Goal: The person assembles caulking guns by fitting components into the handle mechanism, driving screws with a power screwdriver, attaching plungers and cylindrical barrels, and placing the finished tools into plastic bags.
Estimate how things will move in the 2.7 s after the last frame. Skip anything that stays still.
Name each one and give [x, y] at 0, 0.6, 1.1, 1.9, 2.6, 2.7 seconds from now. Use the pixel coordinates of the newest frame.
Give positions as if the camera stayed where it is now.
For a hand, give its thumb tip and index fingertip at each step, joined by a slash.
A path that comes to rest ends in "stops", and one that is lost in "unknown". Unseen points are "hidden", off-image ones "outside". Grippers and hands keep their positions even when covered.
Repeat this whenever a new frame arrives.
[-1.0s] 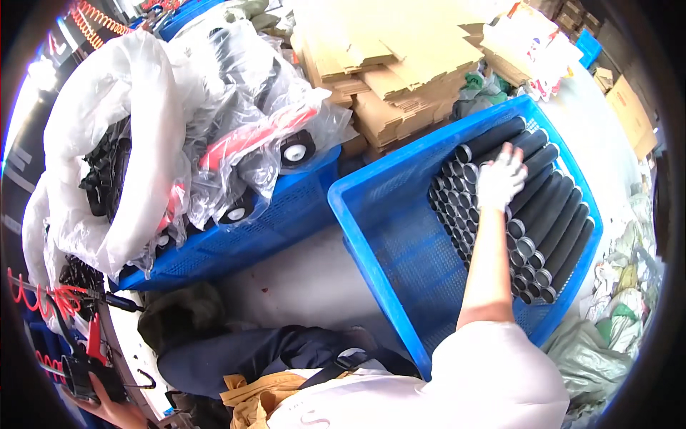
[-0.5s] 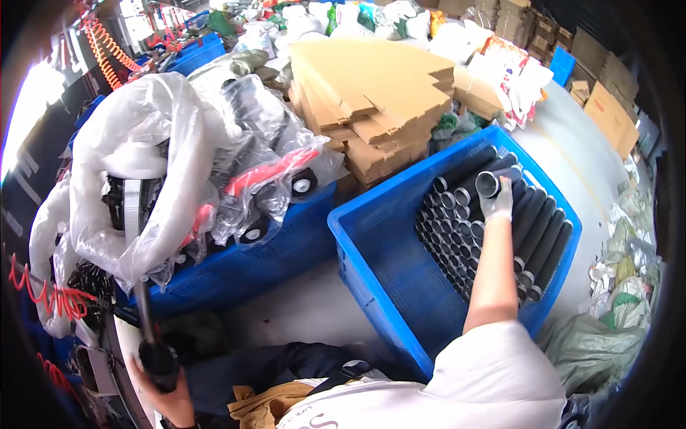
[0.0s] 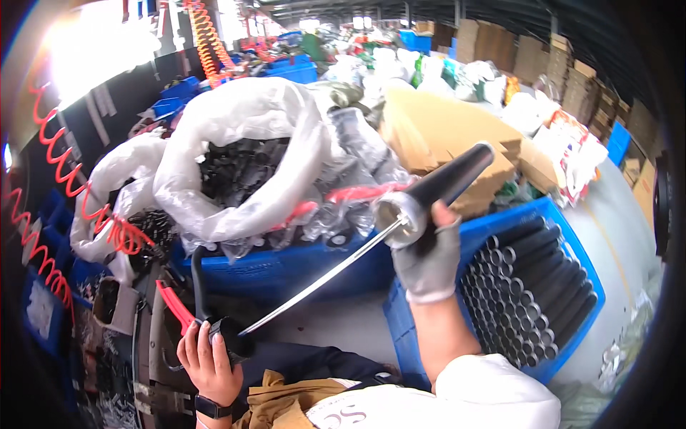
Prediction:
caulking gun handle with red trigger and metal rod: [223, 337] [205, 349] [75, 331] hidden hidden hidden
black cylindrical barrel: [439, 190] [228, 201] [158, 314] [141, 403] [169, 410] [167, 413]
left hand: [224, 357]/[214, 332] [227, 360]/[190, 310] [107, 346]/[107, 324] unknown
right hand: [442, 205]/[416, 185] [207, 326]/[214, 263] [206, 313]/[173, 284] [217, 376]/[183, 369] [221, 343]/[224, 340] [213, 337]/[214, 337]

